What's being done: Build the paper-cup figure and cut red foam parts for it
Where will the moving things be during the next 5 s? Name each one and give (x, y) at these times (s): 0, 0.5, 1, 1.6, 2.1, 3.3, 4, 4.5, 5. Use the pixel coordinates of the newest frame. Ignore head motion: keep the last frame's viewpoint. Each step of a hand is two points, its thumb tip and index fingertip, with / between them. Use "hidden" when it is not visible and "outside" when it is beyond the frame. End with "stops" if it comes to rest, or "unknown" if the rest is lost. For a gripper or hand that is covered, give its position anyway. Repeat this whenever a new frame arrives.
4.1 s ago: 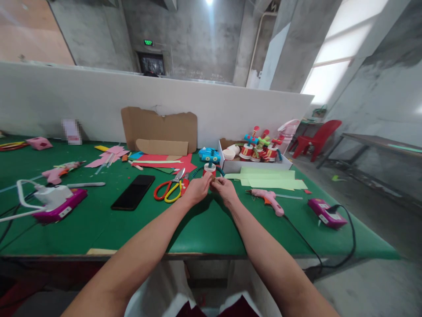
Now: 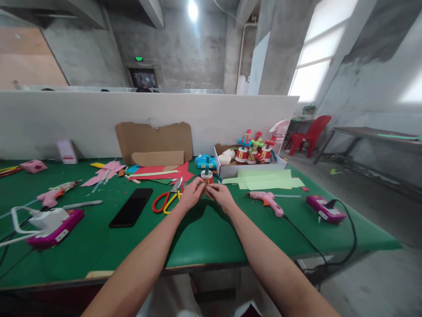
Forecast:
small brown cardboard piece: (206, 187) (207, 187) (206, 186) (208, 186) (209, 187) (211, 195) (211, 193) stops

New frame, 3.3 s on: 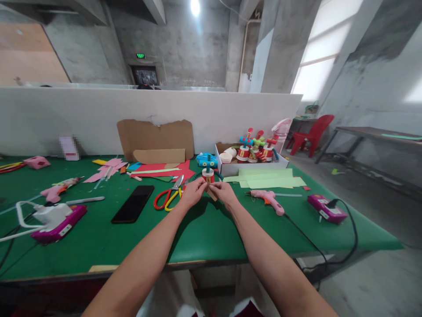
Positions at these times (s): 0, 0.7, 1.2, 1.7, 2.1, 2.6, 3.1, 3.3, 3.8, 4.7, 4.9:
small brown cardboard piece: (212, 193) (212, 191) (212, 191) (211, 189) (212, 185) stops

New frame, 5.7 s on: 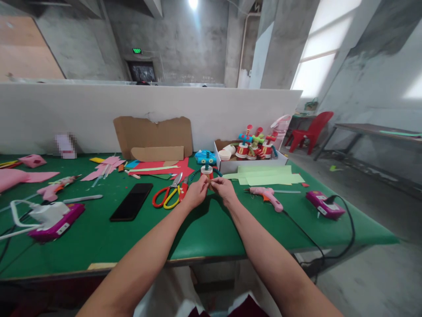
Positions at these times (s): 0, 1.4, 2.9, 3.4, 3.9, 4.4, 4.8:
right hand: (209, 182)/(210, 182) (209, 184)/(210, 186) (207, 186)/(208, 184) (206, 186)/(207, 185) (206, 184)/(209, 183) (212, 175)/(216, 175) (204, 183)/(209, 184)

